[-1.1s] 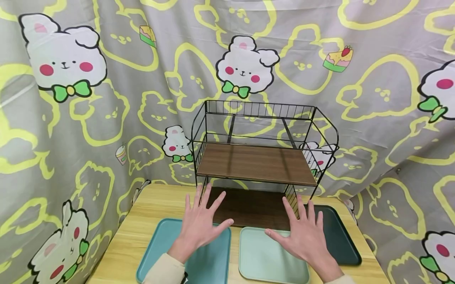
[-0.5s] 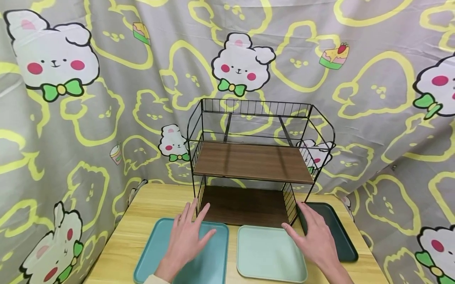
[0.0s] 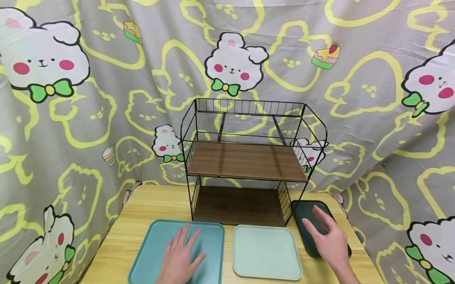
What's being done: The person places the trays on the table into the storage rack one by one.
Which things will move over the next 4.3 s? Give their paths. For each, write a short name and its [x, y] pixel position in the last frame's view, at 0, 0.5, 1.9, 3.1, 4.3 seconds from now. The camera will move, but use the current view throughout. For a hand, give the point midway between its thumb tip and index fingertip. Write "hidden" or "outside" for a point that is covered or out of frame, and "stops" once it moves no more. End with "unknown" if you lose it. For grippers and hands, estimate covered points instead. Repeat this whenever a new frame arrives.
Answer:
left hand: [203, 244] [199, 255] [185, 166] stops
right hand: [310, 213] [337, 217] [350, 229] [353, 242] [351, 250]

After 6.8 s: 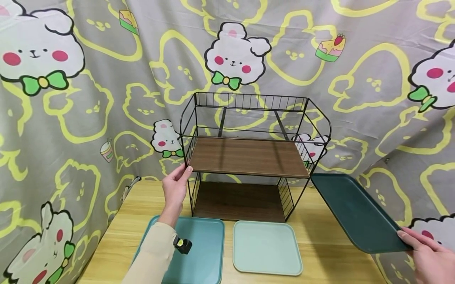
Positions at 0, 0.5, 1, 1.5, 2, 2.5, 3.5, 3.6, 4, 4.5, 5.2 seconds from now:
dark green tray: [360, 212] [354, 215] [346, 219] [339, 222] [305, 197] [287, 177] [278, 160] [277, 160] [278, 160] [276, 156] [276, 154]

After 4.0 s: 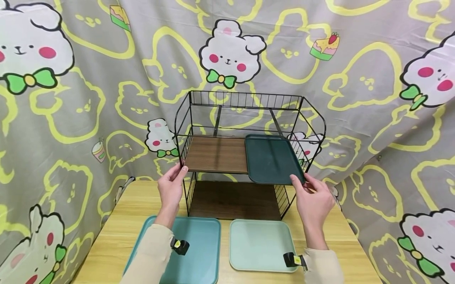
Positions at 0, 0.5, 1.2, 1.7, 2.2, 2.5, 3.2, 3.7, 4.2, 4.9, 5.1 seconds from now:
right hand: [301, 174] [296, 172] [298, 170] [304, 183] [302, 206] [299, 218] [290, 231] [293, 239] [286, 230] [281, 233] [281, 234]

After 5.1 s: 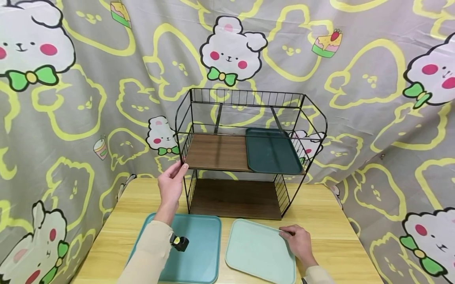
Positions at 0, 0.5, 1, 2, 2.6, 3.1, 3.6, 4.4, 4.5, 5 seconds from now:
pale mint tray: [261, 251] [260, 250] [258, 241] [262, 225] [258, 221] [255, 207] [241, 179] [224, 165] [222, 165] [219, 162]
right hand: [281, 233] [283, 234] [286, 227] [295, 213] [296, 204] [295, 191] [282, 175] [259, 166] [256, 167] [250, 170]

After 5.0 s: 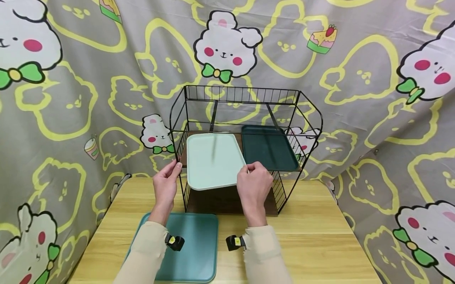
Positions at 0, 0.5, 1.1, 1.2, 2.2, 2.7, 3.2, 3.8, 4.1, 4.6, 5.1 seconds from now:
pale mint tray: [215, 160] [214, 160] [215, 160] [215, 160] [213, 147] stops
left hand: [177, 161] [177, 161] [177, 161] [177, 161] [177, 161] [177, 161] [177, 165] [181, 184] [183, 192] stops
right hand: [246, 168] [243, 167] [237, 175] [236, 176] [228, 166] [228, 163] [234, 168] [230, 194] [227, 204] [222, 224] [215, 236]

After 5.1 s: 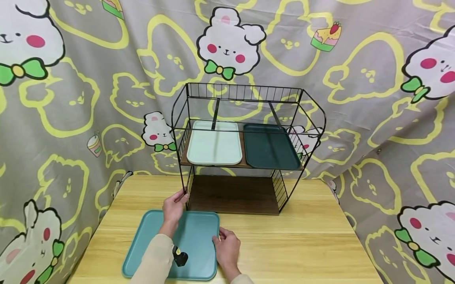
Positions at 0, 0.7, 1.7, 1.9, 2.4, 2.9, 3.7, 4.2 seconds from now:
large teal blue tray: [176, 245] [178, 244] [218, 246] [222, 246] [223, 247] [225, 244] [228, 236] [231, 226]
right hand: [216, 235] [220, 235] [262, 235] [264, 237] [266, 238] [267, 235] [269, 229] [272, 220]

